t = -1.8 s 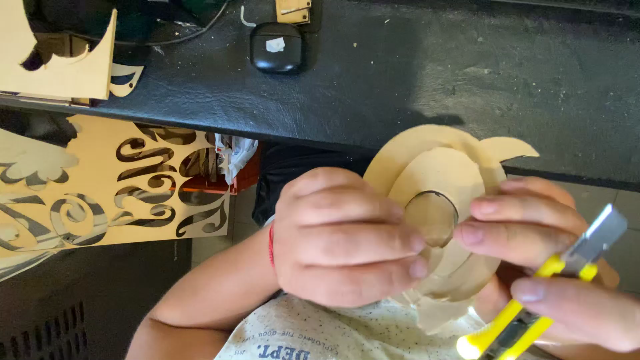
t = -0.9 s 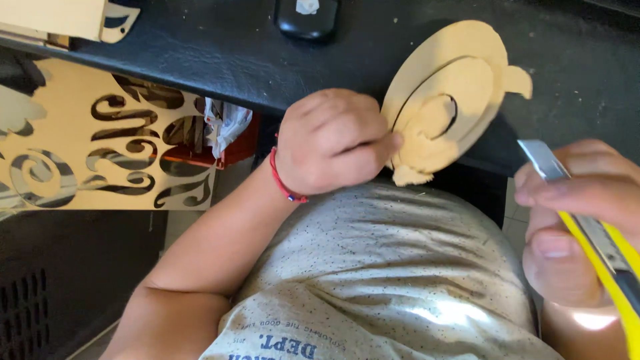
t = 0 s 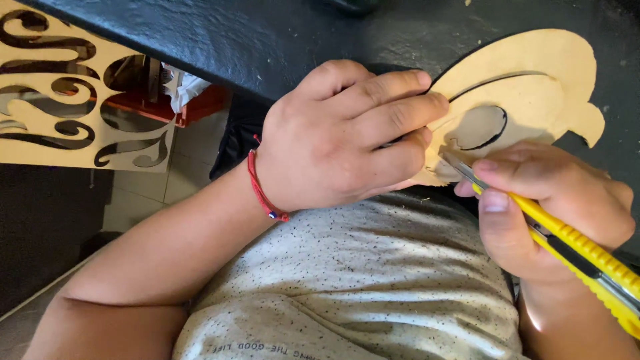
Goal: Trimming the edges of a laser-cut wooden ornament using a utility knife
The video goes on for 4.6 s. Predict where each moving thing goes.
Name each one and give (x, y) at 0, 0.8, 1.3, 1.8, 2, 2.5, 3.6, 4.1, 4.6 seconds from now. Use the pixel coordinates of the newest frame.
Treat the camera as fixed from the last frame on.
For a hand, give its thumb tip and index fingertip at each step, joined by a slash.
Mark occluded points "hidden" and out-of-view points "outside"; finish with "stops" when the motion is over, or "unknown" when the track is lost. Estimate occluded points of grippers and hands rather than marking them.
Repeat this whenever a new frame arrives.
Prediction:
wooden letter Q ornament: (508, 100) (523, 102) (525, 101) (523, 103) (520, 102) (515, 98) (515, 99) (516, 101) (522, 101)
yellow utility knife: (555, 238) (557, 278) (570, 278) (538, 269) (512, 254) (511, 239) (505, 233) (517, 249) (534, 265)
left hand: (430, 142)/(408, 150) (448, 174)/(410, 158) (440, 142)/(408, 157) (429, 138)/(414, 162) (424, 139)/(408, 166) (424, 148)/(403, 169) (430, 145)/(405, 165) (430, 146)/(403, 163) (438, 162)/(403, 161)
right hand: (488, 182)/(481, 168) (484, 204)/(478, 196) (476, 208)/(480, 204) (484, 226)/(488, 207) (465, 215)/(471, 208) (465, 217)/(477, 201) (458, 207)/(463, 203) (456, 210)/(463, 209) (454, 207)/(470, 216)

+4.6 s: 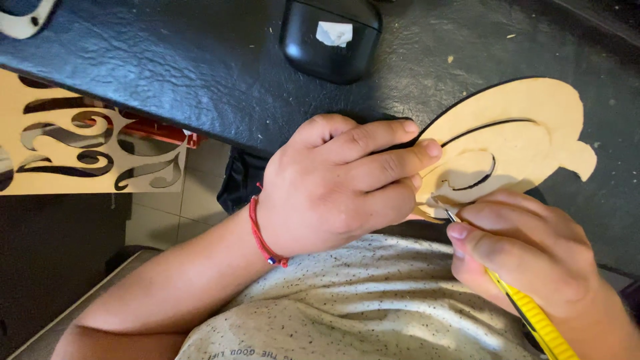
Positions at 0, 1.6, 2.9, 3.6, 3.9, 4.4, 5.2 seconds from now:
wooden letter Q ornament: (500, 143) (458, 327) (456, 303) (475, 308) (488, 331) (564, 305) (488, 207)
yellow utility knife: (515, 298) outside outside stops
left hand: (427, 199)/(397, 195) (435, 297)/(420, 284) (442, 340)/(447, 301) (468, 345)/(446, 298) outside/(442, 335) outside (436, 291)/(435, 286)
right hand: (449, 232)/(464, 240) (629, 246)/outside (469, 291)/(460, 260) (463, 292)/(471, 283) (475, 305)/(482, 296) outside/(583, 276) unknown

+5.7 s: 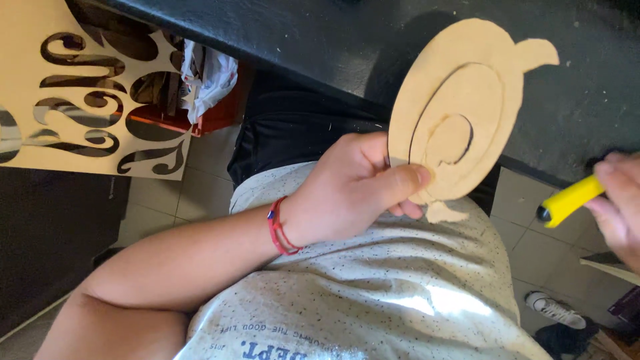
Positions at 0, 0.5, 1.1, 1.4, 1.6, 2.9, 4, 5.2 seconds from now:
wooden letter Q ornament: (457, 112) (435, 70) (431, 67) (430, 68) (430, 69) (425, 73) (467, 122) (498, 36)
yellow utility knife: outside outside (537, 183) (519, 188) (511, 194) (580, 183) outside outside
left hand: (426, 173)/(434, 177) (420, 129)/(412, 163) (413, 129)/(408, 166) (413, 132)/(405, 170) (411, 131)/(405, 169) (408, 132)/(397, 179) (423, 106)/(430, 183) (466, 35)/outside

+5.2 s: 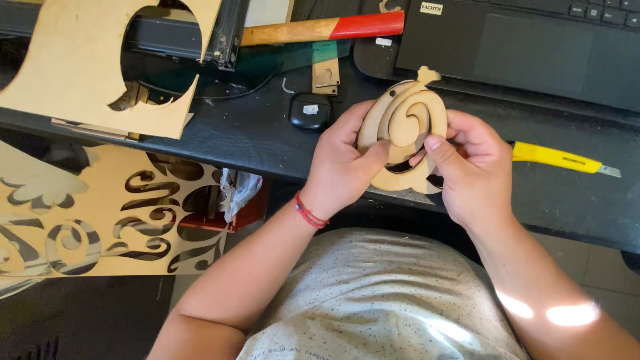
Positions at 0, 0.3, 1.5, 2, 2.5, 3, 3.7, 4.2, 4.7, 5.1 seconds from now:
wooden letter Q ornament: (405, 138) (405, 140) (426, 157) (474, 142) (466, 149) (459, 129) (467, 132) (469, 140) (494, 147) (473, 139)
oval wooden cutout scrap: hidden hidden hidden (482, 148) (473, 160) (426, 160) (397, 132) (354, 179) (283, 105) (321, 88)
left hand: (385, 141)/(388, 105) (383, 142)/(390, 104) (404, 114)/(428, 104) (433, 182)/(422, 159) (420, 211)/(408, 163) (404, 186)/(392, 163) (387, 158)/(392, 152) (362, 198)/(359, 178) (277, 143)/(266, 103) (309, 138)/(297, 96)
right hand: (427, 137)/(435, 115) (425, 143)/(431, 116) (432, 168)/(437, 135) (465, 202)/(456, 200) (467, 202)/(449, 206) (440, 182)/(426, 192) (458, 162)/(452, 171) (504, 155)/(506, 164) (527, 173)/(544, 140) (504, 156)/(515, 124)

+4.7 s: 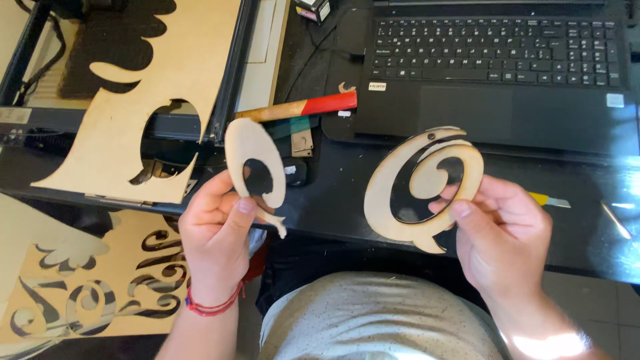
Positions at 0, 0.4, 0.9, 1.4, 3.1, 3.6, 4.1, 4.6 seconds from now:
wooden letter Q ornament: (422, 190) (417, 183) (418, 190) (393, 208) (419, 157) stops
oval wooden cutout scrap: (256, 170) (285, 155) (298, 203) (324, 199) hidden hidden hidden hidden
left hand: (251, 199)/(244, 169) (278, 193)/(268, 162) (262, 194)/(258, 188) (289, 205)/(299, 198) unknown
right hand: (458, 208)/(468, 180) (448, 195)/(453, 168) (449, 200)/(454, 176) (409, 196)/(405, 173) outside unknown

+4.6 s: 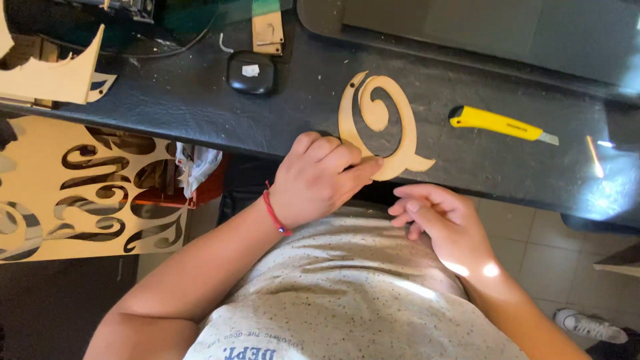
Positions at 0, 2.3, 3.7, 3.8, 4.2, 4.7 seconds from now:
wooden letter Q ornament: (379, 128) (601, 236) (320, 157) (318, 158) (334, 167) (341, 174)
yellow utility knife: (502, 124) (502, 124) (491, 143) (485, 144) (484, 158) (431, 189)
left hand: (373, 176)/(377, 167) (366, 201)/(385, 191) (315, 144)/(324, 154) (313, 143)/(322, 151) (327, 147)/(343, 154) (340, 150)/(362, 159)
right hand: (412, 205)/(398, 191) (588, 300)/(595, 261) (500, 174)/(477, 161) (489, 181)/(480, 172) (499, 190)/(489, 141) (428, 201)/(416, 180)

